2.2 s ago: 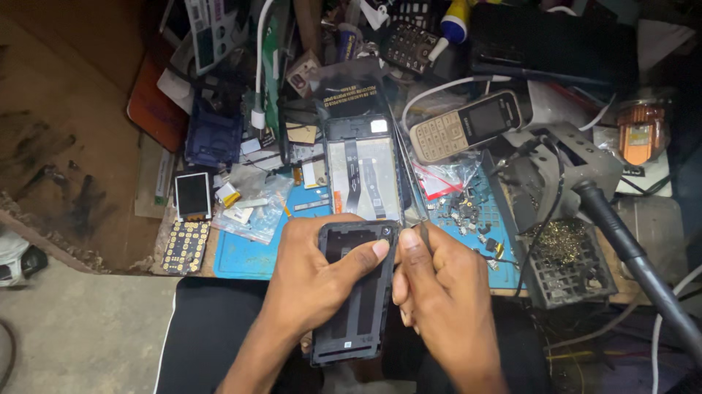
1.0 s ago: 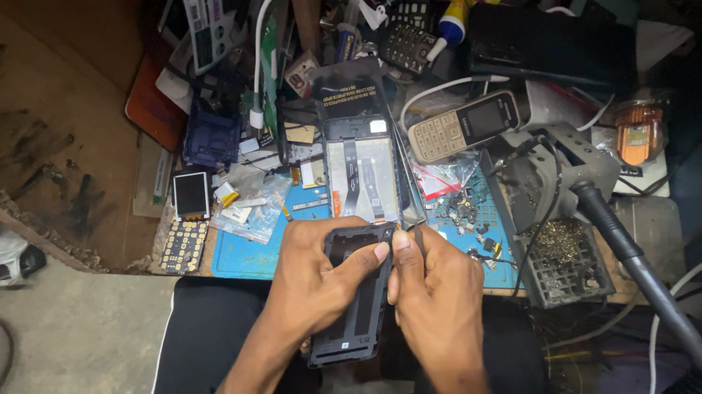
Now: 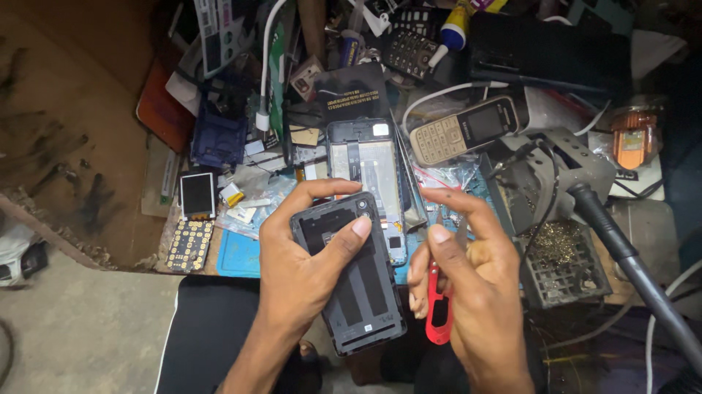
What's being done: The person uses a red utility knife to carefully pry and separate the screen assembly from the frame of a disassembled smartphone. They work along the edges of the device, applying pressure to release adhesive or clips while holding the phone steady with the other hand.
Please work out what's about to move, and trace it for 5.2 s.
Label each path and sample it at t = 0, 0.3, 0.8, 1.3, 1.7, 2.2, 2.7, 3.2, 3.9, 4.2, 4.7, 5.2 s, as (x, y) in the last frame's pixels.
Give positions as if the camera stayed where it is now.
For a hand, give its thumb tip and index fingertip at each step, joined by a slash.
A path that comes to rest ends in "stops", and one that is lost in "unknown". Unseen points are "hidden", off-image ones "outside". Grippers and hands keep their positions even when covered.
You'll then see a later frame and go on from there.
black phone back cover: (349, 273) (350, 287) (353, 292) (322, 262) (367, 227) (355, 184) (370, 184) (378, 187) (379, 186) (378, 187) (373, 186) (379, 188)
red-handled snips: (441, 290) (457, 290) (468, 316) (479, 304) (488, 295) (433, 309) (398, 314) (395, 316) (393, 316) (385, 315) (382, 315) (392, 311)
left hand: (365, 224)/(356, 196) (368, 231)/(367, 189) (372, 236)/(373, 194) (294, 203)/(297, 188) (313, 202)/(315, 199) (299, 195)/(302, 180) (311, 207)/(321, 188) (326, 212)/(331, 197) (332, 214)/(335, 194) (331, 214)/(333, 197) (325, 212)/(328, 198) (331, 218)/(336, 202)
right hand: (433, 223)/(422, 190) (478, 212)/(437, 211) (492, 216)/(468, 251) (384, 300)/(385, 284) (474, 239)/(491, 223) (416, 256)/(420, 245) (380, 260)/(371, 243) (375, 263)/(368, 254) (378, 261)/(370, 251) (380, 256)/(372, 251) stops

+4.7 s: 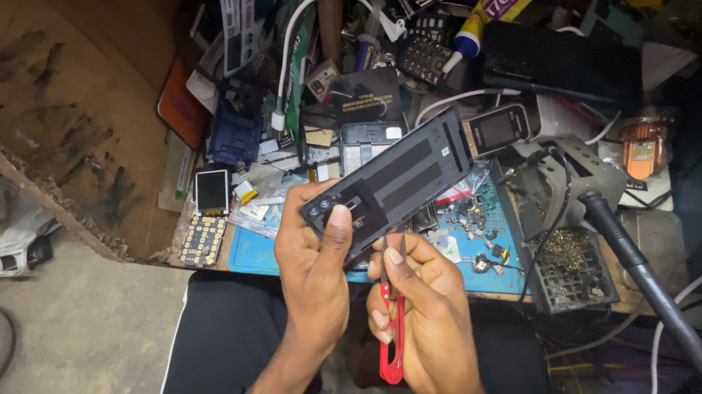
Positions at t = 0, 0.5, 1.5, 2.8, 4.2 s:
black phone back cover: (387, 183) (394, 184) (393, 189) (370, 254) (416, 205)
red-handled snips: (392, 310) (401, 306) (409, 308) (474, 303) (484, 267)
opened blue-framed smartphone: (371, 148) (371, 148) (371, 148) (371, 148) (359, 200)
left hand: (340, 207)/(342, 194) (347, 213)/(350, 198) (346, 211)/(347, 200) (337, 210)/(332, 221) (349, 203)/(317, 173)
right hand: (397, 250)/(384, 250) (394, 248)/(384, 252) (402, 250)/(391, 258) (470, 236)/(461, 226) (453, 229)/(455, 224)

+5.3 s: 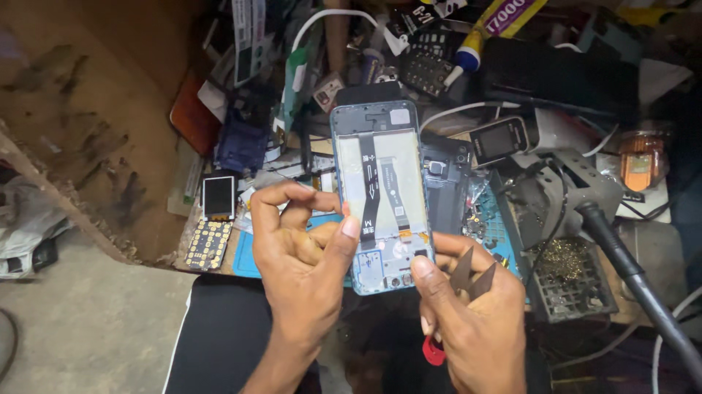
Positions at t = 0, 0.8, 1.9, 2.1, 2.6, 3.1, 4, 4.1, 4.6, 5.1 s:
red-handled snips: (455, 306) (472, 318) (423, 320) (414, 317) (409, 313) (399, 311) (392, 308) (396, 308) (405, 304) (404, 302)
opened blue-framed smartphone: (383, 197) (371, 268) (399, 295) (389, 289) (384, 285) (380, 280) (378, 263) (376, 266) (383, 279) (383, 280)
left hand: (353, 226)/(308, 195) (332, 215)/(375, 173) (361, 234)/(425, 226) (353, 228)/(421, 213) (338, 211)/(415, 217) (340, 218)/(407, 216) (336, 217)/(407, 216) (336, 216)/(408, 214) (338, 215)/(412, 217) (339, 219)/(409, 220)
right hand: (421, 268)/(422, 249) (476, 260)/(474, 268) (415, 277)/(415, 256) (408, 276)/(408, 251) (401, 266)/(400, 250) (390, 264)/(387, 247) (391, 261)/(393, 244) (398, 260)/(397, 242) (402, 255)/(412, 232) (406, 253)/(417, 235)

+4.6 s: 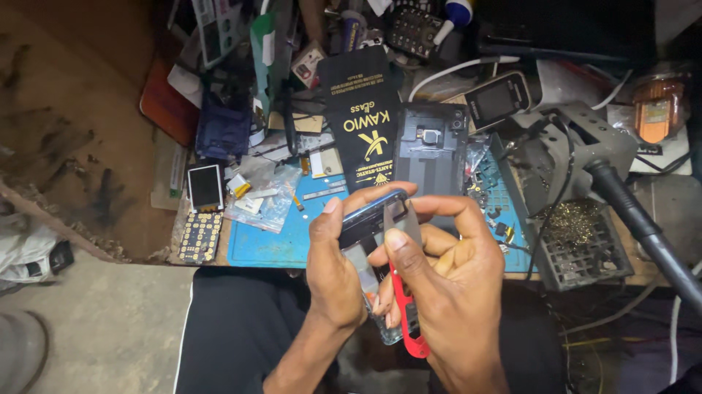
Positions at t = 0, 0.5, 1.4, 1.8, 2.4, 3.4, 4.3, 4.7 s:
red-handled snips: (401, 287) (399, 285) (407, 280) (409, 286) (404, 282) (386, 312) (376, 309) (380, 314)
opened blue-framed smartphone: (375, 263) (376, 263) (379, 262) (382, 268) (380, 263) (379, 235) stops
left hand: (323, 199)/(405, 194) (326, 202)/(403, 197) (332, 203)/(409, 195) (324, 205)/(398, 195) (328, 205)/(407, 197) (312, 200)/(410, 196) (311, 203)/(403, 199) (299, 208)/(405, 199)
right hand: (394, 235)/(406, 210) (398, 233)/(411, 213) (417, 224)/(432, 210) (406, 232)/(416, 217) (409, 227)/(422, 214) (370, 267)/(382, 238) (370, 257)/(389, 236) (366, 268)/(379, 238)

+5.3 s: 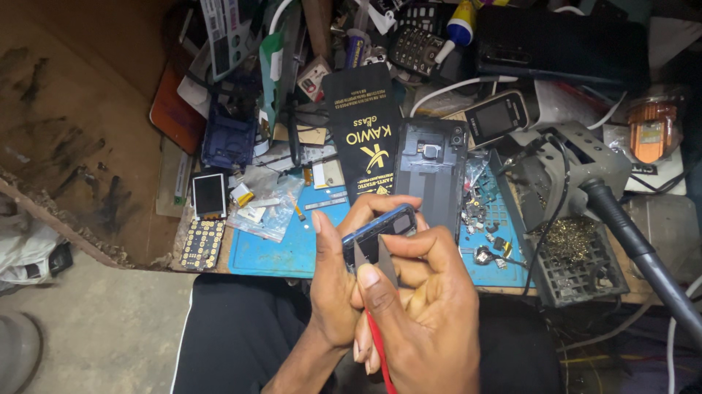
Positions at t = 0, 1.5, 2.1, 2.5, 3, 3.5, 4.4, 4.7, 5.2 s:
red-handled snips: (375, 320) (378, 316) (429, 299) (423, 294) (411, 300) (397, 295) (443, 286) (478, 274) (432, 298)
opened blue-framed smartphone: (380, 244) (382, 242) (381, 286) (378, 283) (381, 282) (376, 264) (334, 227) (373, 234) (401, 213)
left hand: (306, 215)/(408, 209) (317, 211)/(407, 211) (309, 204)/(406, 212) (301, 199)/(398, 203) (313, 204)/(403, 211) (326, 217)/(396, 210) (217, 179)/(287, 126) (285, 186)/(341, 167) (282, 191)/(360, 176)
right hand: (370, 274)/(388, 248) (373, 269)/(391, 250) (432, 238)/(450, 217) (423, 253)/(436, 221) (405, 257)/(415, 228) (404, 249)/(424, 224) (445, 239)/(463, 206) (478, 230)/(519, 196) (435, 260)/(468, 221)

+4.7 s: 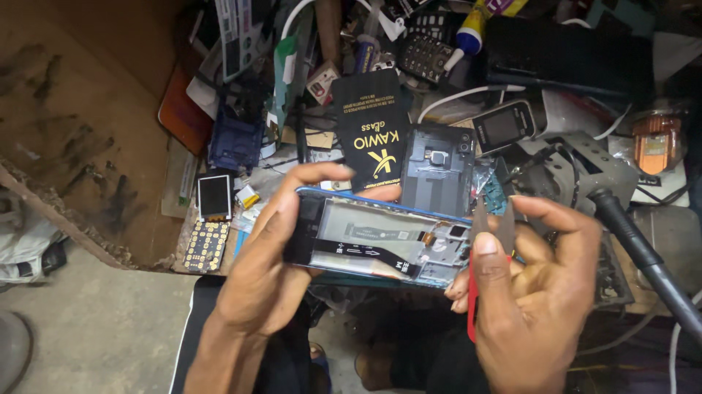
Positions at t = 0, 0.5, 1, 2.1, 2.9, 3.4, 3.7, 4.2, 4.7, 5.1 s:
red-handled snips: (480, 280) (435, 304) (383, 313) (380, 316) (381, 313) (387, 310) (387, 310) (392, 311) (395, 311) (401, 313)
opened blue-framed smartphone: (378, 239) (405, 218) (427, 226) (427, 226) (430, 224) (435, 228) stops
left hand: (292, 189)/(347, 171) (287, 194)/(365, 180) (312, 221)/(394, 200) (325, 229)/(400, 208) (324, 229)/(402, 208) (329, 230)/(404, 215) (332, 230)/(404, 215) (328, 232)/(397, 213) (332, 235)/(394, 225) (334, 235)/(397, 228)
right hand: (481, 236)/(522, 204) (439, 265)/(472, 227) (372, 281)/(389, 226) (374, 281)/(379, 247) (380, 277)/(394, 247) (387, 273)/(401, 245) (392, 273)/(410, 246) (391, 275)/(403, 248) (394, 272)/(406, 245) (399, 273)/(410, 244)

